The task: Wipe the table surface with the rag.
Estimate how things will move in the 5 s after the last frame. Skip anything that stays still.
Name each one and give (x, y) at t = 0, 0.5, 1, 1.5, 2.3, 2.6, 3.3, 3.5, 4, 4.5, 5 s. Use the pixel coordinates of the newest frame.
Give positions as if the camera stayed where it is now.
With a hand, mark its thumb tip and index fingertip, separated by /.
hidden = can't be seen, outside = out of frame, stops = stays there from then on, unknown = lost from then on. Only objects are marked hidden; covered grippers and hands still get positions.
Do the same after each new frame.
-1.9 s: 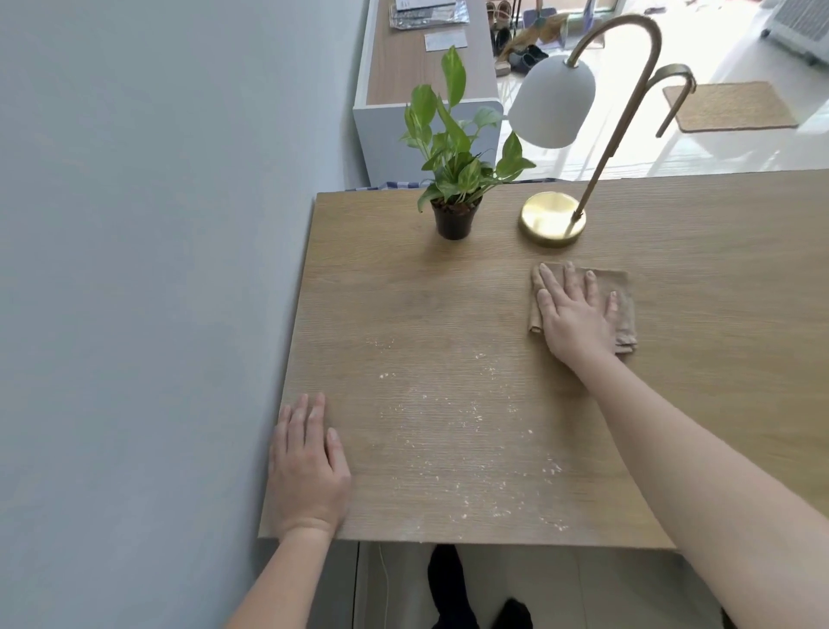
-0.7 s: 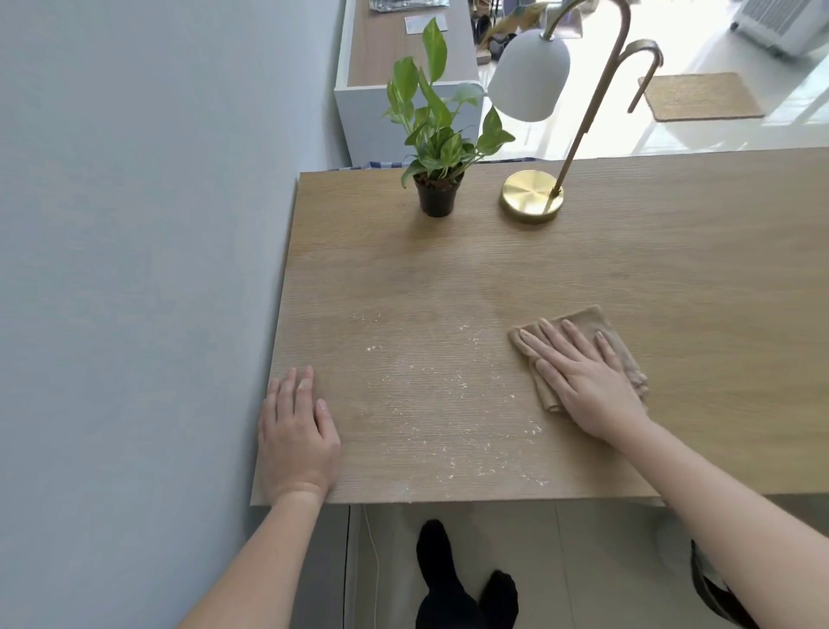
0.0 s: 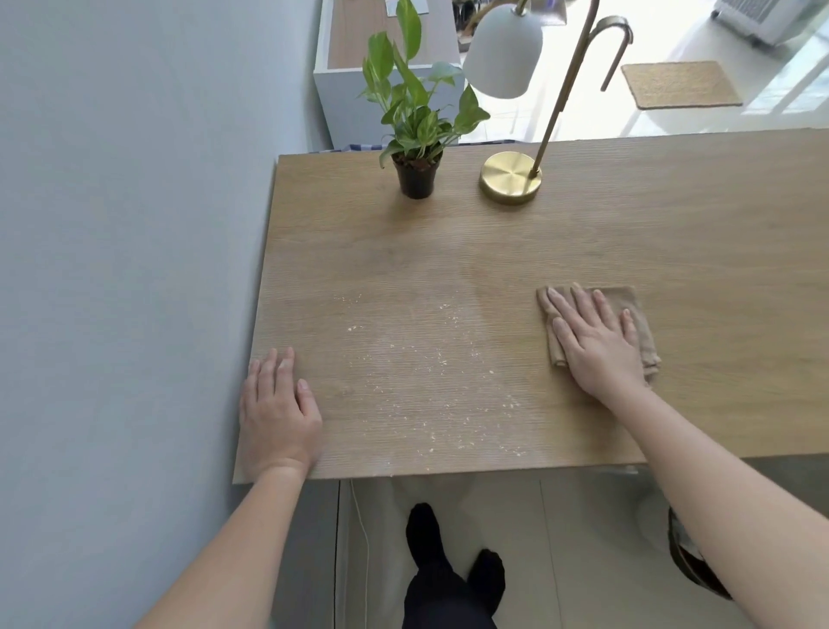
folded beige rag: (597, 332) (613, 374) (586, 408) (588, 397) (531, 428) (531, 421) (547, 386) (558, 361) (512, 344) (497, 315) (482, 272)
right hand: (558, 319)/(551, 288) (571, 364)/(557, 332) (544, 404)/(534, 367) (547, 392)/(538, 356) (489, 438)/(472, 420) (489, 399)/(526, 368) (506, 386)/(510, 339) (515, 349)/(533, 311) (471, 341)/(464, 304) (455, 314)/(447, 280) (441, 266)/(434, 239)

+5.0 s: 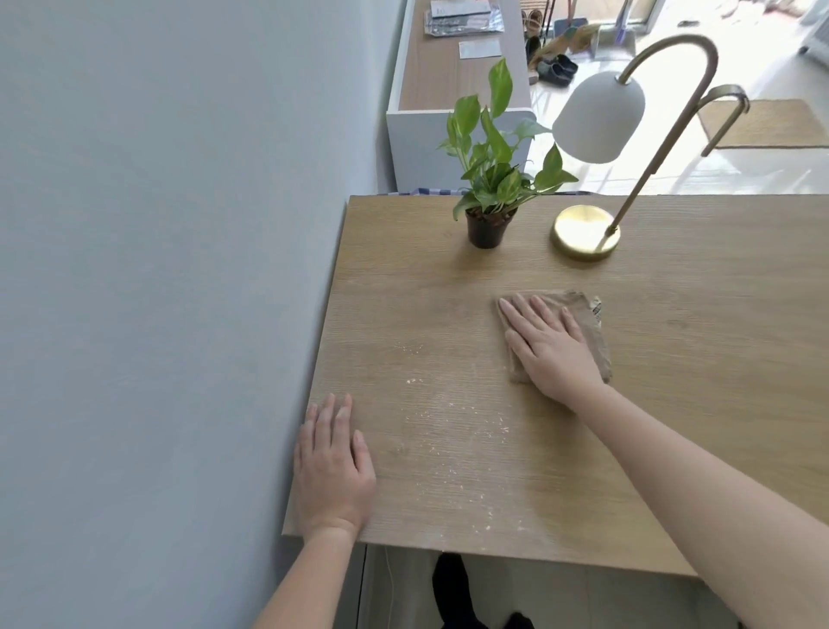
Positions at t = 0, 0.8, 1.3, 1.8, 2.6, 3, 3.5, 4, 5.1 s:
folded beige rag: (554, 337) (572, 308) (585, 307) (557, 311) (558, 366) (491, 326) (516, 349) (552, 390) (566, 506)
right hand: (511, 327)/(504, 297) (534, 285)/(544, 259) (547, 282)/(558, 258) (515, 292)/(511, 268) (518, 365)/(497, 339) (452, 320)/(436, 299) (475, 343)/(462, 313) (510, 380)/(498, 346) (517, 509)/(500, 463)

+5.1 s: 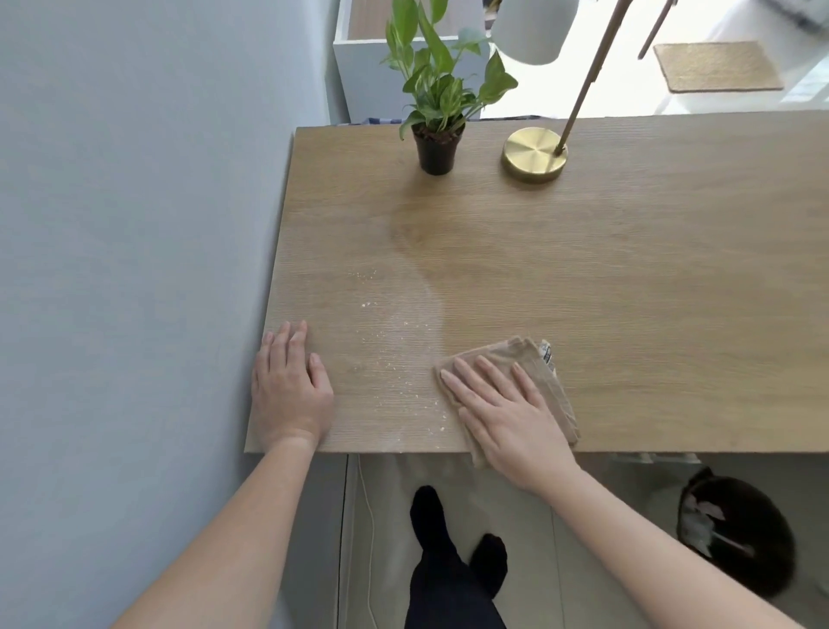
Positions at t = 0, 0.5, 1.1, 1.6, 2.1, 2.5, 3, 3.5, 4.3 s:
folded beige rag: (510, 398) (515, 417) (541, 420) (553, 419) (512, 358) (457, 301) (434, 275) (392, 247) (381, 210)
right hand: (466, 406)/(450, 367) (473, 436)/(450, 401) (508, 449)/(476, 423) (521, 452)/(488, 428) (475, 368)/(451, 337) (416, 297)/(404, 266) (394, 272)/(386, 242) (354, 241)/(349, 212) (342, 202)/(334, 179)

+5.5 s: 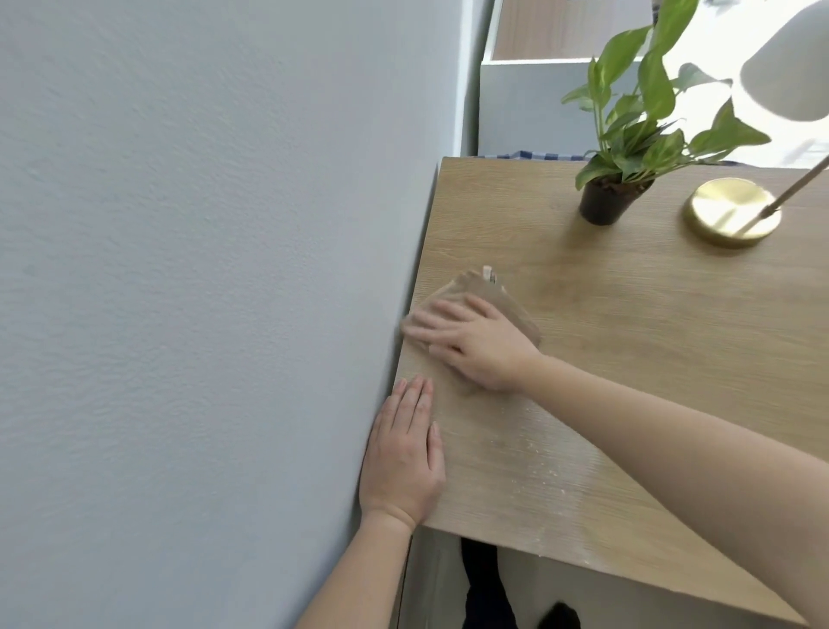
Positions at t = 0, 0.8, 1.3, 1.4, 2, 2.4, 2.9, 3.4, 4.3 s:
folded beige rag: (471, 324) (528, 304) (585, 311) (548, 317) (573, 399) (635, 381) (671, 428) (676, 485) (715, 552)
right hand: (434, 344)/(410, 325) (483, 302)/(463, 281) (538, 303)/(518, 279) (499, 314)/(483, 288) (528, 397)/(507, 363) (578, 364)/(568, 327) (613, 405)/(605, 362) (617, 456)/(615, 407) (646, 540)/(635, 483)

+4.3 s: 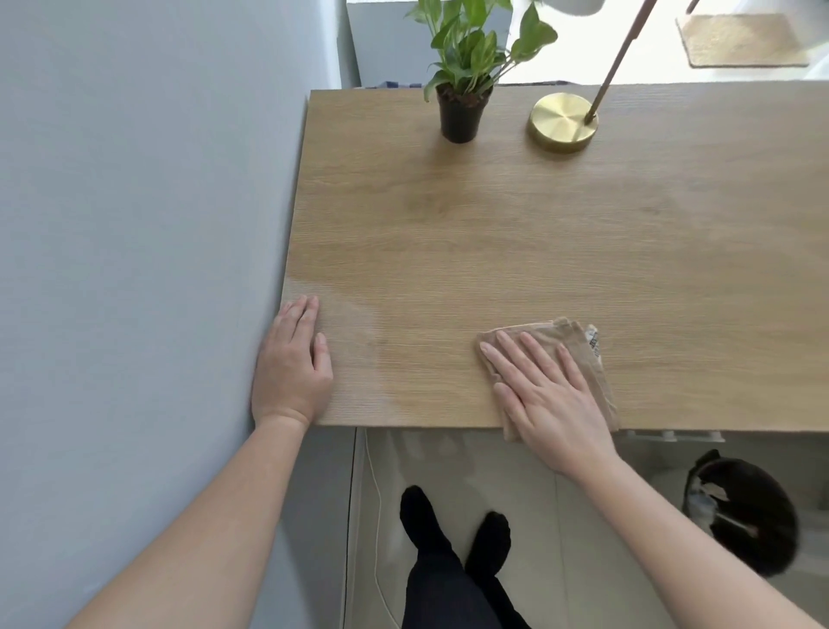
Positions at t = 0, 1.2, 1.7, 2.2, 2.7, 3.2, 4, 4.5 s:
folded beige rag: (549, 379) (548, 369) (467, 358) (469, 337) (501, 217) (495, 349) (496, 353) (326, 362)
left hand: (315, 336)/(309, 301) (317, 335)/(311, 300) (317, 335)/(311, 300) (316, 336)/(310, 301) (317, 334)/(312, 299) (316, 334)/(311, 300) (524, 344)/(486, 301) (349, 341)/(308, 316)
right hand: (501, 385)/(490, 342) (505, 379)/(487, 338) (424, 372)/(410, 331) (426, 343)/(413, 304) (461, 202)/(465, 173) (447, 346)/(442, 303) (582, 330)/(585, 293) (543, 320)/(562, 283)

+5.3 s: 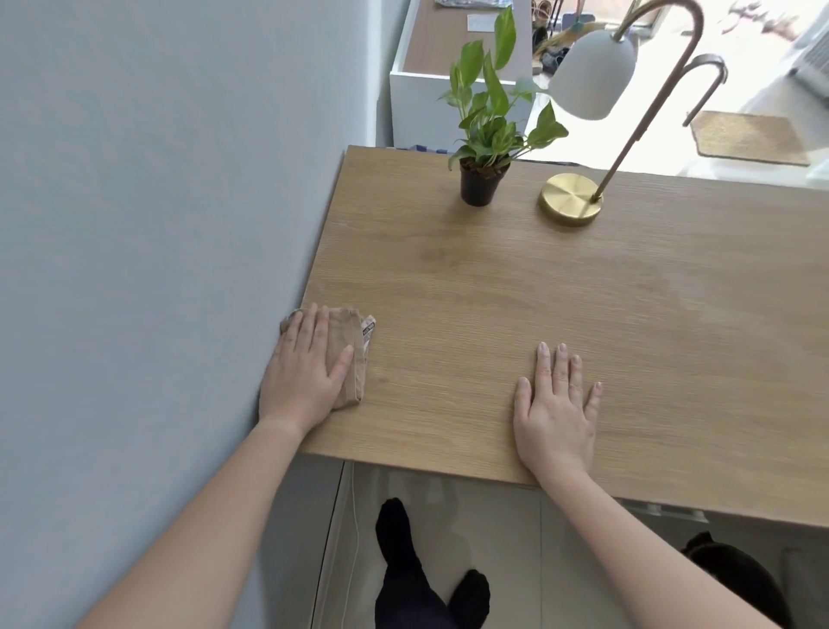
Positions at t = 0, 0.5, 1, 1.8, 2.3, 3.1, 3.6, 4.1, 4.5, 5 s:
folded beige rag: (324, 358) (335, 432) (334, 332) (421, 277) (356, 410) (335, 405) (336, 299) (395, 239) (421, 300) (328, 407)
left hand: (345, 346)/(318, 310) (363, 426)/(339, 377) (357, 321)/(331, 287) (448, 268)/(424, 236) (381, 410)/(362, 360) (362, 384)/(308, 361) (361, 280)/(315, 260) (421, 223)/(380, 203) (451, 291)/(413, 260) (359, 389)/(309, 361)

